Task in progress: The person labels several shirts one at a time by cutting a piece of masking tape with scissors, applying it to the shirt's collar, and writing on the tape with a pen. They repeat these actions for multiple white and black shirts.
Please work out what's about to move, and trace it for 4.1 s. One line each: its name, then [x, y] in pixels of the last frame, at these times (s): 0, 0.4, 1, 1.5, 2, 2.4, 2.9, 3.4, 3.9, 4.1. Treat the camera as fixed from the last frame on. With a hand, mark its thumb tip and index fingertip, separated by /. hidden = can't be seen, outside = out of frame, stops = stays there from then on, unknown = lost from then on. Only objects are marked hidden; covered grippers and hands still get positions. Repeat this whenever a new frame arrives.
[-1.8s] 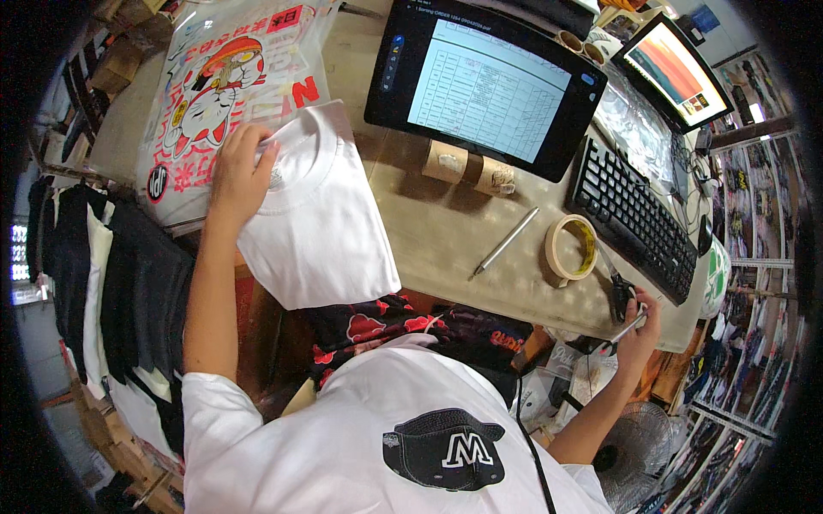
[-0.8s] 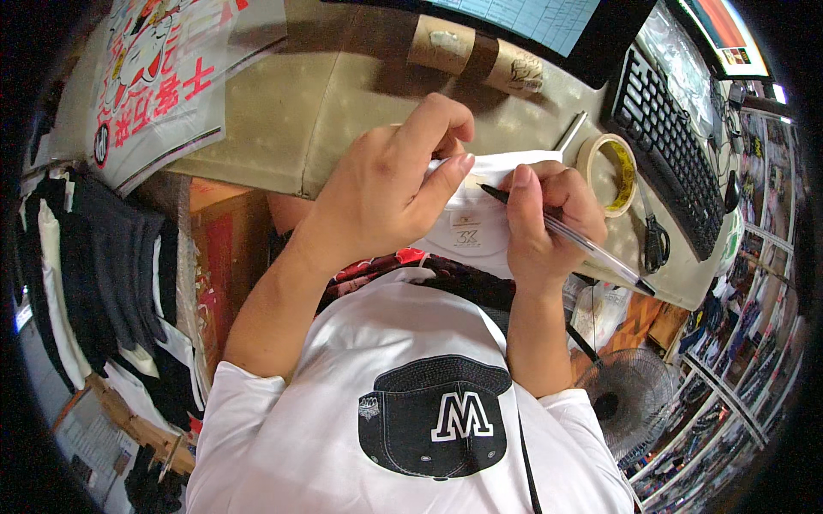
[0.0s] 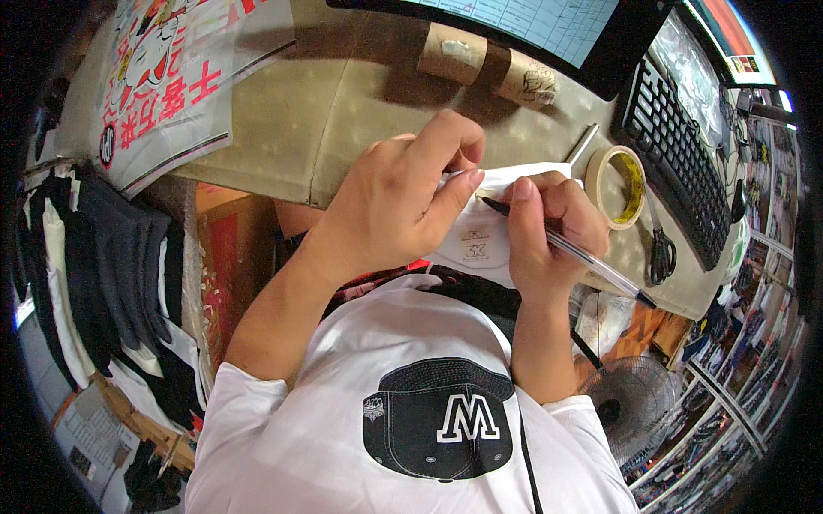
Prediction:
clear ballpoint pen: [570, 251] [569, 250] [575, 244] [577, 244] [580, 238] stops
right hand: [506, 180]/[530, 219] [505, 184]/[524, 217] [517, 175]/[531, 212] [521, 175]/[531, 211] [521, 169]/[534, 210] [522, 169]/[530, 207] [522, 166]/[532, 205] [531, 161]/[536, 203] [528, 166]/[536, 208] [524, 166]/[535, 208]

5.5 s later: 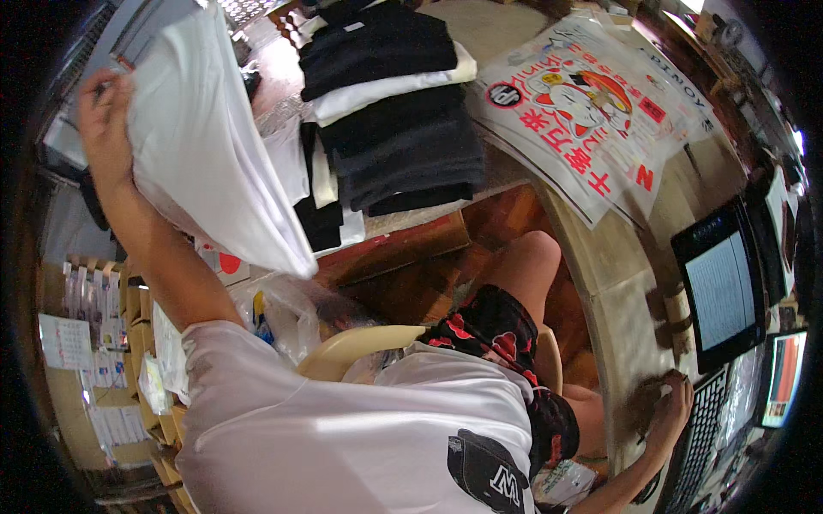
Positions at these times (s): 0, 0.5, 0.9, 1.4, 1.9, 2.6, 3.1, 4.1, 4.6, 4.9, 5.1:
folded black shirt: [375, 46] [375, 46] [375, 46] [380, 28] [470, 92] [606, 251] [645, 271] stops
clear ballpoint pen: hidden [675, 426] [672, 393] [675, 411] [669, 417] [613, 493] [623, 490] [626, 506] outside [576, 506] [577, 503]
silver stylus: hidden [703, 399] [697, 367] [705, 387] [703, 395] [652, 400] stops
masking tape roll: [670, 420] [670, 420] [670, 420] [670, 420] [662, 426] [652, 433] [646, 434] [667, 392] [695, 389] [700, 406] [694, 414]
black-handled scissors: [650, 481] [650, 481] [650, 481] [650, 481] [650, 481] [650, 481] [650, 481] [642, 474] [613, 489] [607, 452] [611, 448]
left hand: [120, 90]/[119, 76] [244, 108]/[242, 102] unknown
right hand: [671, 392]/[674, 378] [699, 376]/[707, 379] [695, 359]/[706, 352] [702, 377]/[711, 371] [696, 389]/[707, 381] [629, 460]/[641, 453] [631, 453]/[643, 451] [644, 492]/[654, 487] [591, 492]/[590, 505] [582, 471]/[581, 477] [584, 462]/[587, 473]

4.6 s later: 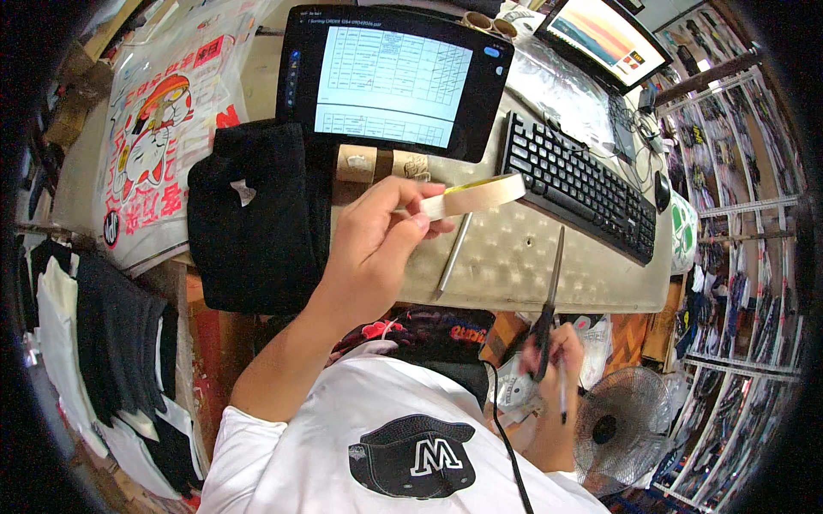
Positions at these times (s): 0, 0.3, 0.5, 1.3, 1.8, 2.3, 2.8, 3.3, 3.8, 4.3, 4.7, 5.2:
folded black shirt: [257, 218] [257, 218] [257, 218] [250, 233] [266, 224] [266, 223] [370, 267] [391, 287] [388, 286] stops
clear ballpoint pen: [562, 385] [505, 410] [502, 409] [565, 324] [564, 318] [462, 298] [514, 346] [468, 258] [459, 269] stops
masking tape roll: [478, 194] [508, 198] [511, 213] [480, 211] stops
black-handled scissors: [548, 315] [471, 340] [469, 334] [549, 261] [547, 265] [550, 271] stops
left hand: [418, 217]/[430, 211] [441, 225]/[449, 228] [447, 237]/[451, 243] [234, 172]/[233, 166] [241, 165]/[243, 158] [253, 158]/[246, 151] [338, 257]/[324, 251] [382, 251]/[371, 247] [375, 247]/[369, 248] stops
right hand: [528, 347]/[548, 347] [456, 398]/[482, 377] [447, 390]/[480, 371] [565, 295]/[577, 297] [554, 290]/[570, 295] [439, 279]/[465, 264] [502, 297]/[484, 257] [429, 230]/[434, 246] [394, 238]/[418, 258] [396, 242]/[420, 262] [402, 234]/[424, 257] [402, 231]/[423, 256]

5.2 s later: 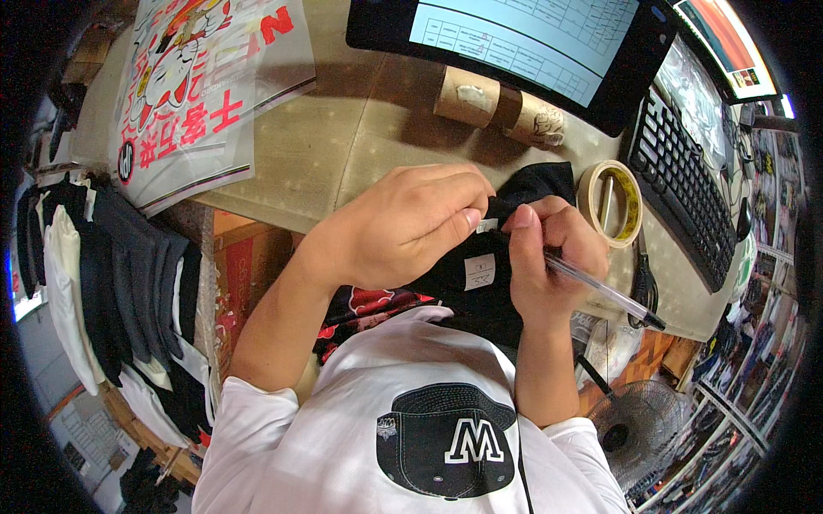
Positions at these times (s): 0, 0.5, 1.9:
folded black shirt: [478, 270] [479, 270] [510, 261]
clear ballpoint pen: [583, 279] [585, 269] [665, 261]
left hand: [475, 216]/[463, 216] [473, 214]/[464, 216] [454, 236]/[454, 223]
right hand: [515, 204]/[535, 244] [522, 201]/[542, 242] [646, 202]/[622, 203]

